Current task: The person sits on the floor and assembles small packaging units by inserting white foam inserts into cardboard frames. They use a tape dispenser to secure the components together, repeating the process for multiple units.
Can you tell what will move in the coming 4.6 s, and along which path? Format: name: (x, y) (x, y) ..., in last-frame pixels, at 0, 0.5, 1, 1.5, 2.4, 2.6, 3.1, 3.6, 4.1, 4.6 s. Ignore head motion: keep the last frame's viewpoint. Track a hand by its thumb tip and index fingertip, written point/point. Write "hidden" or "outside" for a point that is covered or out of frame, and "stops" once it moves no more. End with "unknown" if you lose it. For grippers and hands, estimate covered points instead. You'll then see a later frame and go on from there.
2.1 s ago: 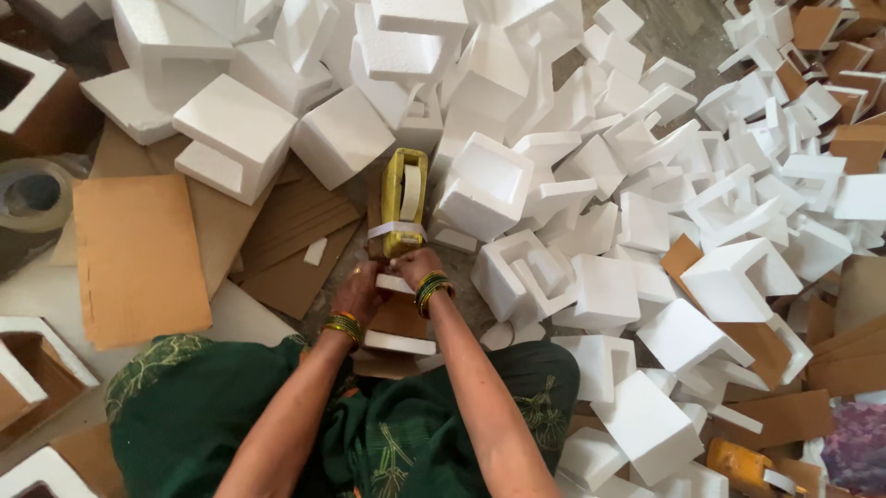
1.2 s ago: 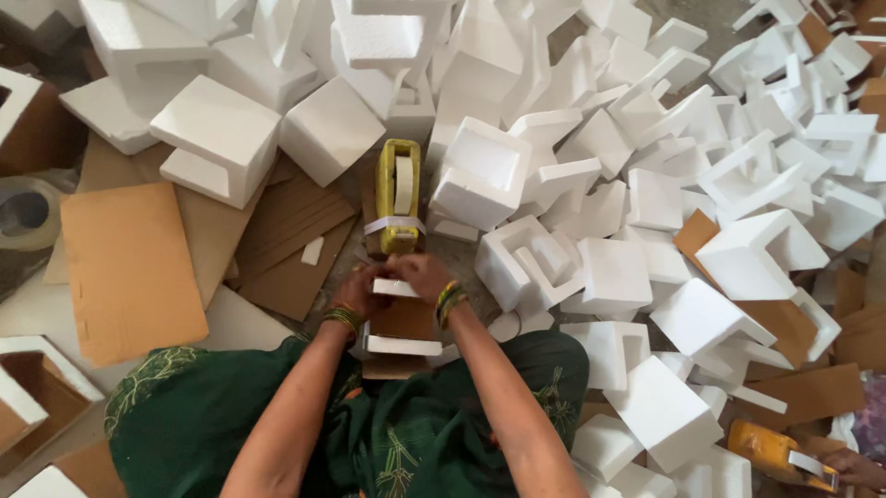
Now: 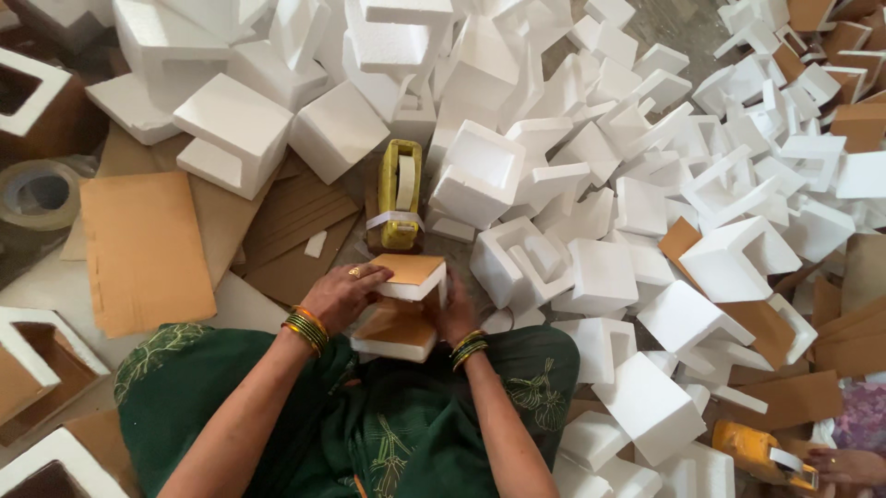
white foam insert with brown cardboard wrap: (401, 304) (386, 300) (383, 301) (390, 310) (391, 291) (394, 294) (392, 300) (398, 300) (398, 309) (402, 307)
left hand: (380, 297)/(391, 273) (375, 275)/(391, 253) (374, 278)/(390, 262) (395, 294)/(393, 261) (394, 278)/(389, 249) (393, 279)/(390, 252) (394, 287)/(384, 252) (372, 278)/(375, 250) (370, 285)/(378, 263) (376, 295)/(382, 264)
right hand: (424, 298)/(443, 271) (404, 287)/(400, 271) (406, 218)/(406, 223) (404, 297)/(402, 296) (405, 276)/(413, 245) (407, 271)/(406, 246) (400, 262)/(397, 266) (419, 292)/(419, 272) (401, 221)/(402, 218) (390, 306)/(391, 301)

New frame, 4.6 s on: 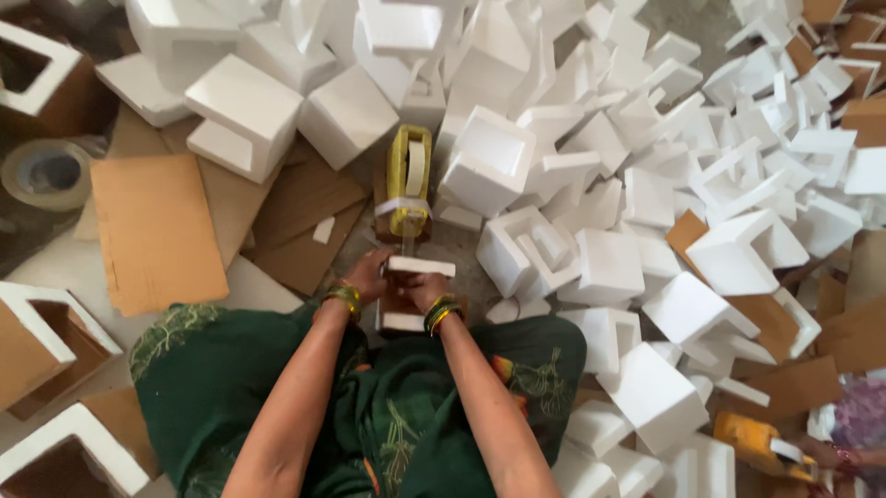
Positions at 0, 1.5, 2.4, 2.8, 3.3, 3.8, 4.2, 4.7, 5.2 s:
white foam insert with brown cardboard wrap: (415, 293) (417, 301) (398, 268) (395, 266) (401, 270) (411, 269) (411, 301) (433, 339) (441, 380)
left hand: (390, 280)/(396, 250) (403, 283)/(401, 262) (378, 300)/(348, 270) (376, 289)/(367, 275) (379, 295)/(372, 289) (383, 301)/(363, 268) (382, 330)/(358, 292) (389, 337)/(400, 306) (407, 405)/(441, 420)
right hand: (403, 292)/(404, 287) (430, 275)/(440, 257) (405, 260)/(408, 255) (384, 347)/(386, 341) (396, 322)/(395, 318) (474, 235)/(445, 237) (427, 238)/(417, 245) (435, 247)/(422, 252) (454, 340)/(428, 266)

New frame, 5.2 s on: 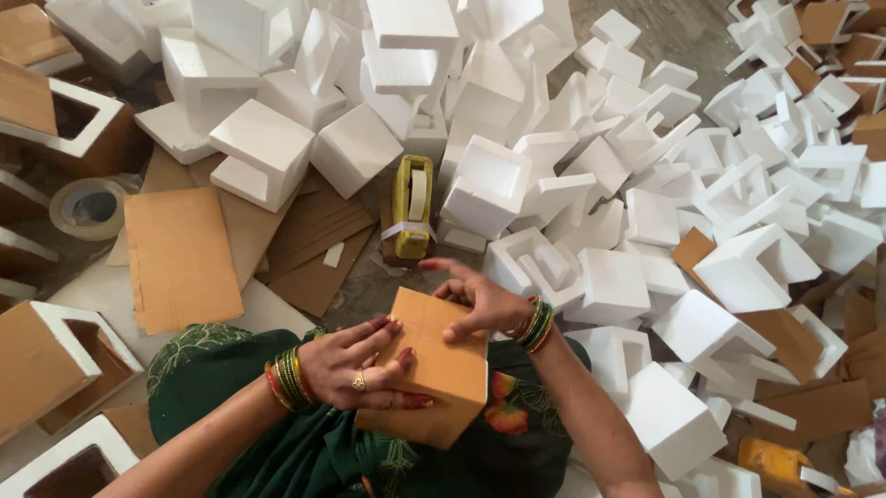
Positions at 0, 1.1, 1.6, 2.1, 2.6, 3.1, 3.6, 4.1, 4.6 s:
orange-brown cardboard sheet: (183, 259) (183, 259) (161, 195) (345, 265) (393, 318) (369, 272) (329, 234) (174, 212) (197, 198)
white U-shaped foam insert: (260, 154) (260, 154) (260, 154) (260, 154) (260, 154) (260, 154) (260, 154) (260, 154) (290, 165)
left hand: (395, 385)/(425, 396) (206, 223)/(128, 192) (194, 189)/(159, 181) (300, 234)/(359, 244) (355, 279)/(372, 285) (331, 233)/(337, 239) (274, 216)/(278, 220) (120, 277)/(132, 248) (136, 251)/(147, 228)
right hand: (443, 332)/(421, 268) (414, 353)/(414, 334) (401, 348)/(403, 331) (410, 256)/(410, 245) (429, 264)/(430, 256) (455, 250)/(455, 249) (509, 265)/(510, 271) (359, 263)/(352, 247) (315, 217)/(325, 205)

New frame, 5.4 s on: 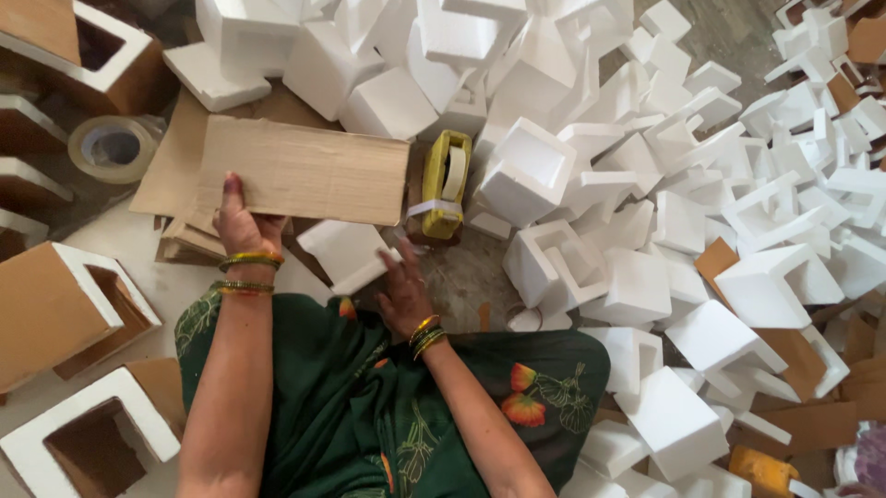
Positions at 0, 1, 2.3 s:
orange-brown cardboard sheet: (305, 172) (317, 244) (432, 285)
white U-shaped foam insert: (347, 255) (430, 287) hidden
left hand: (230, 177)/(237, 172) (259, 214)/(270, 198) (419, 279)/(416, 269)
right hand: (379, 297)/(382, 261) (446, 326)/(442, 306) (441, 289)/(448, 286)

